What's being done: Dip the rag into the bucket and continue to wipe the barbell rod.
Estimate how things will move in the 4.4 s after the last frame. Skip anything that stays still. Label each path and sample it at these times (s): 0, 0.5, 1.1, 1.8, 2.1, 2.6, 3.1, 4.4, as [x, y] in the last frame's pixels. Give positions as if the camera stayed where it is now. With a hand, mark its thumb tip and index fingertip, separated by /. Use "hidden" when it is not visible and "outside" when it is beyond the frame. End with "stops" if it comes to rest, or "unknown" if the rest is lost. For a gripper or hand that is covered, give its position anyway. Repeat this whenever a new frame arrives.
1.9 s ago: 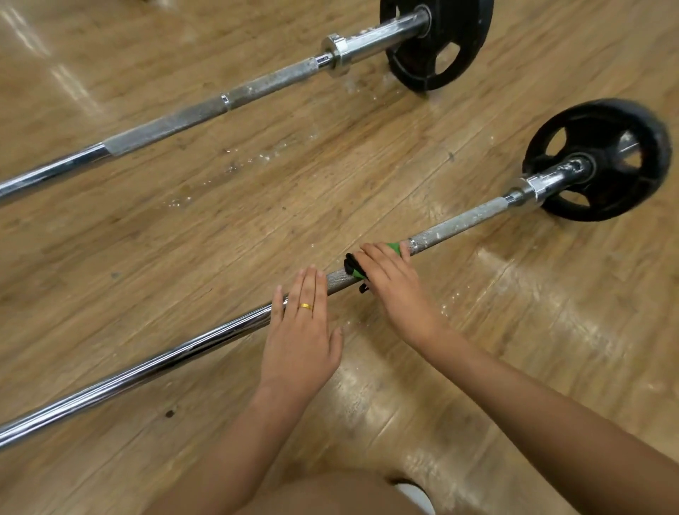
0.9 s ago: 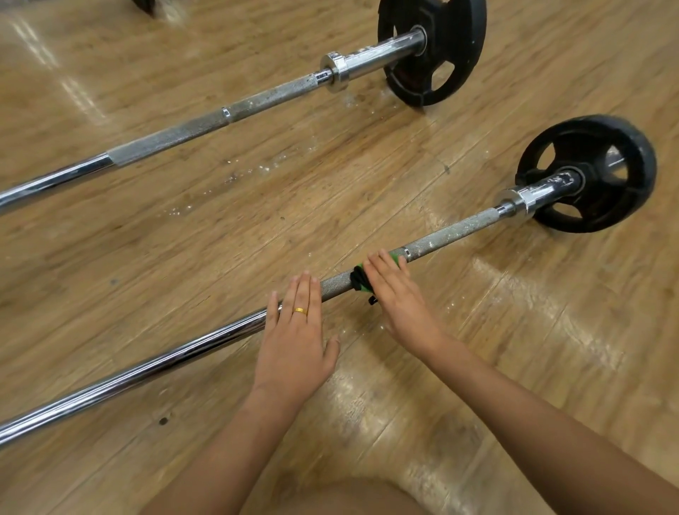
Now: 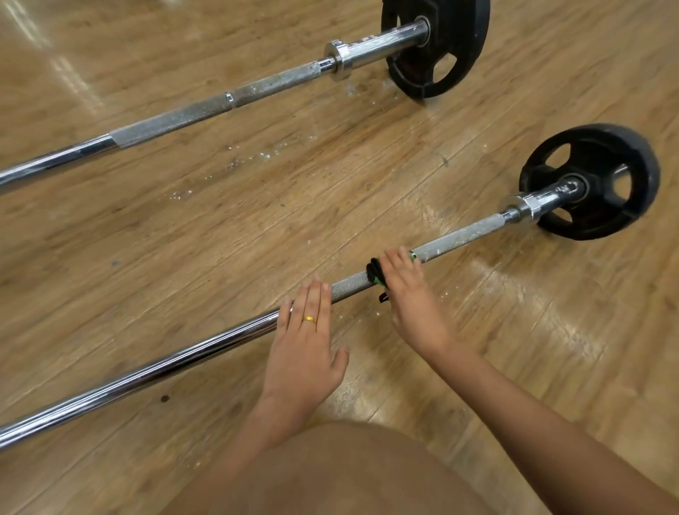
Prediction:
green and black rag: [379, 273] [397, 284] [390, 304] [388, 324] [404, 323] [422, 325] [410, 294] [415, 234]
barbell with black plate: [348, 286] [360, 303] [363, 318] [364, 333] [374, 340] [381, 344] [369, 314] [381, 249]
left hand: [344, 343]/[321, 285] [353, 372]/[332, 309] [355, 396]/[339, 329] [386, 406]/[345, 344] [394, 422]/[352, 354] [391, 427]/[353, 360] [374, 388]/[337, 327] [372, 299]/[362, 237]
right hand: [398, 296]/[384, 250] [421, 297]/[403, 256] [419, 319]/[394, 282] [420, 345]/[394, 302] [434, 343]/[409, 302] [459, 341]/[430, 300] [431, 313]/[416, 271] [431, 252]/[429, 212]

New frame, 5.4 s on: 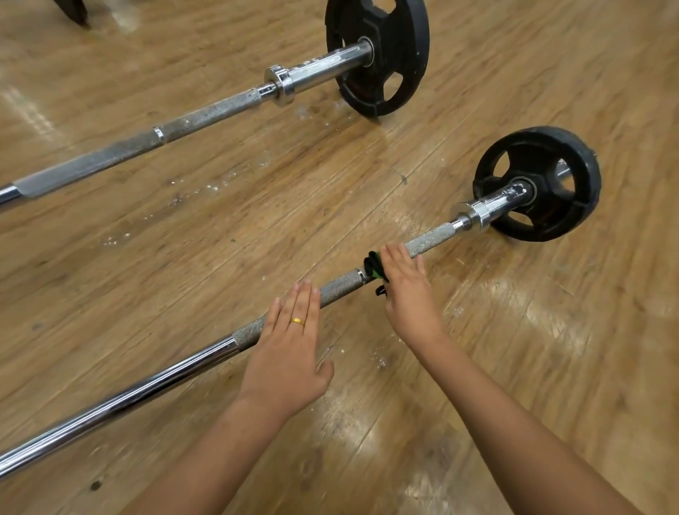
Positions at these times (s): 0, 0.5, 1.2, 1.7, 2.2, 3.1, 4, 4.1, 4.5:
green and black rag: [377, 268] [373, 275] [369, 269] [372, 280] [395, 295] [406, 308] [384, 303] [393, 285] [375, 273]
barbell with black plate: [333, 290] [338, 293] [335, 288] [341, 297] [356, 322] [367, 338] [353, 320] [352, 313] [341, 297]
left hand: [330, 356]/[312, 289] [339, 351]/[313, 291] [327, 348]/[308, 290] [335, 362]/[317, 302] [339, 392]/[331, 330] [353, 414]/[343, 350] [358, 388]/[331, 326] [356, 379]/[328, 319] [346, 355]/[315, 297]
right hand: [395, 285]/[387, 240] [392, 289]/[373, 257] [385, 275]/[369, 240] [391, 289]/[370, 250] [415, 309]/[399, 262] [433, 320]/[405, 282] [408, 321]/[389, 274] [415, 306]/[402, 259] [397, 293]/[385, 248]

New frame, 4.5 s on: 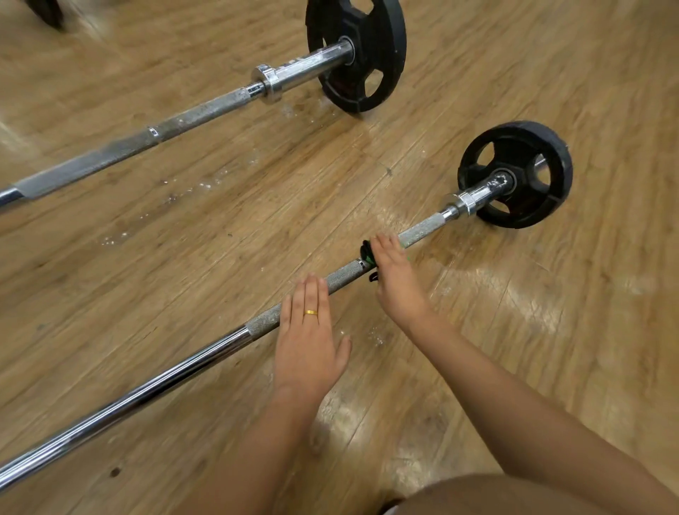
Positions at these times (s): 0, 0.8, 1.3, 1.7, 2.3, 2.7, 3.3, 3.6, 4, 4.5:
green and black rag: [369, 256] [354, 249] [356, 246] [366, 227] [358, 236] [386, 221] [386, 223] [386, 224] [404, 214] [387, 231]
barbell with black plate: [339, 278] [330, 264] [327, 260] [319, 253] [325, 252] [357, 239] [353, 245] [354, 244] [351, 247] [354, 252]
left hand: [347, 332]/[316, 279] [338, 317]/[305, 264] [337, 311]/[303, 257] [327, 295]/[296, 241] [335, 291]/[306, 240] [362, 283]/[342, 229] [328, 304]/[344, 247] [330, 303]/[340, 249] [328, 313]/[334, 259] [333, 317]/[339, 262]
right hand: [391, 274]/[377, 232] [376, 267]/[361, 226] [385, 258]/[359, 219] [390, 245]/[371, 203] [387, 248]/[361, 207] [401, 236]/[394, 197] [399, 243]/[394, 199] [408, 242]/[394, 199] [431, 229]/[413, 187] [416, 250]/[393, 205]

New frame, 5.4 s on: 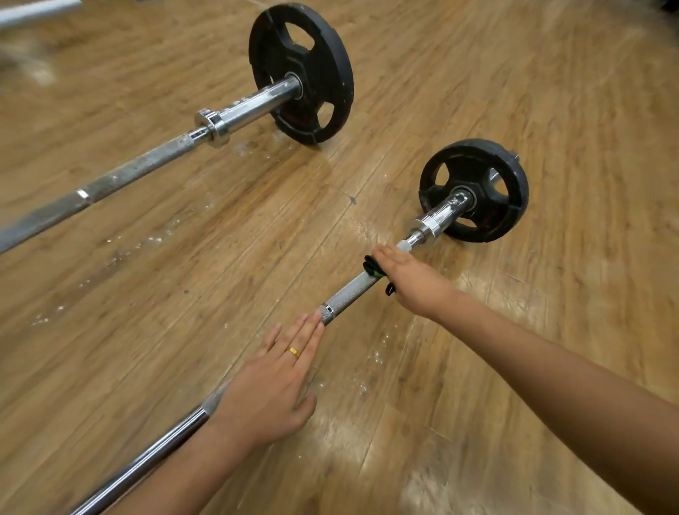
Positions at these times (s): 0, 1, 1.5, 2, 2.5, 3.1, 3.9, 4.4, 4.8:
green and black rag: [375, 269] [386, 285] [405, 277] [404, 290] [405, 308] [424, 302] [412, 305] [386, 280] [382, 267]
barbell with black plate: [330, 309] [343, 332] [346, 334] [354, 345] [364, 356] [369, 363] [367, 358] [340, 332] [325, 318]
left hand: [314, 396]/[315, 327] [332, 424]/[326, 346] [337, 433]/[329, 353] [347, 449]/[338, 366] [357, 466]/[350, 382] [360, 472]/[355, 390] [352, 459]/[348, 386] [334, 429]/[324, 352] [318, 407]/[308, 334]
right hand: [401, 280]/[375, 240] [415, 294]/[387, 256] [429, 291]/[405, 248] [430, 304]/[405, 262] [436, 318]/[402, 281] [456, 313]/[425, 272] [442, 314]/[412, 276] [414, 287]/[383, 256] [411, 279]/[382, 243]

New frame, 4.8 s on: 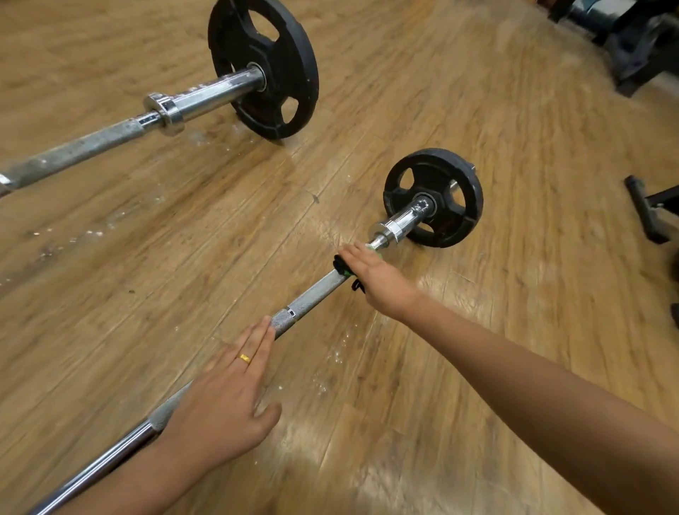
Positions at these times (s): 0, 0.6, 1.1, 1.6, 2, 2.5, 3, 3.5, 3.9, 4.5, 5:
green and black rag: [344, 267] [357, 244] [415, 228] [412, 213] [414, 215] [405, 221] [416, 211] [407, 222] [414, 220] [409, 231] [408, 233]
barbell with black plate: [285, 317] [329, 271] [367, 241] [382, 237] [379, 243] [379, 243] [384, 241] [382, 243] [386, 244] stops
left hand: [276, 409]/[267, 334] [309, 353]/[312, 296] [345, 290]/[367, 243] [354, 287]/[375, 243] [357, 294]/[368, 250] [358, 295]/[369, 249] [369, 289]/[378, 240] [366, 294]/[374, 248] [372, 294]/[380, 247] [374, 294]/[388, 247] [369, 292]/[381, 247]
right hand: [371, 279]/[344, 242] [382, 255]/[361, 216] [428, 244]/[421, 205] [420, 220]/[416, 193] [422, 227]/[416, 191] [425, 231]/[409, 195] [434, 221]/[423, 185] [425, 237]/[413, 199] [428, 237]/[422, 199] [429, 241]/[407, 210] [420, 251]/[409, 214]

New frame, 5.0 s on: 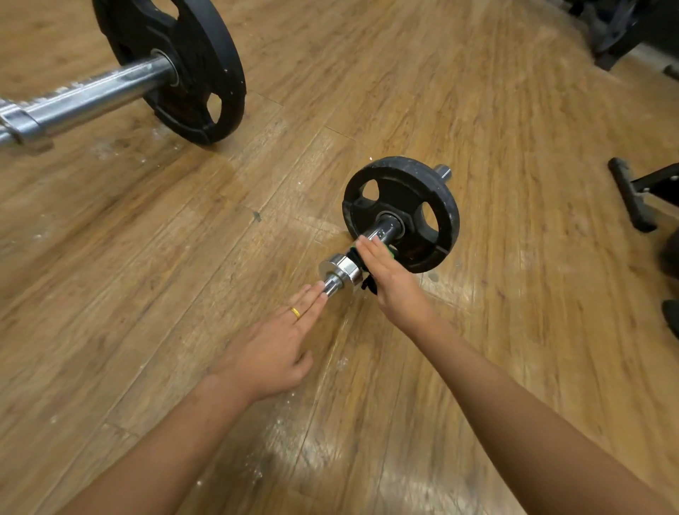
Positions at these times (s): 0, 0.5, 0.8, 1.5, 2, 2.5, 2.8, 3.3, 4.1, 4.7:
green and black rag: [363, 260] [356, 242] [353, 252] [335, 267] [366, 242] [369, 257] [376, 257] [393, 250] [396, 274] [415, 271]
barbell with black plate: [332, 285] [325, 280] [323, 280] [317, 277] [323, 280] [337, 292] [339, 293] [348, 302] [366, 318] [376, 327]
left hand: [311, 347]/[324, 287] [295, 349]/[309, 291] [312, 348]/[308, 288] [310, 346]/[305, 283] [317, 354]/[309, 289] [332, 373]/[322, 305] [334, 378]/[325, 308] [345, 390]/[336, 318] [365, 411]/[356, 338] [378, 408]/[372, 342]
right hand: [379, 279]/[361, 237] [377, 255]/[360, 212] [376, 265]/[352, 227] [359, 288]/[334, 248] [386, 254]/[366, 216] [387, 267]/[374, 231] [391, 269]/[379, 230] [407, 263]/[392, 224] [419, 287]/[390, 254] [430, 287]/[407, 251]

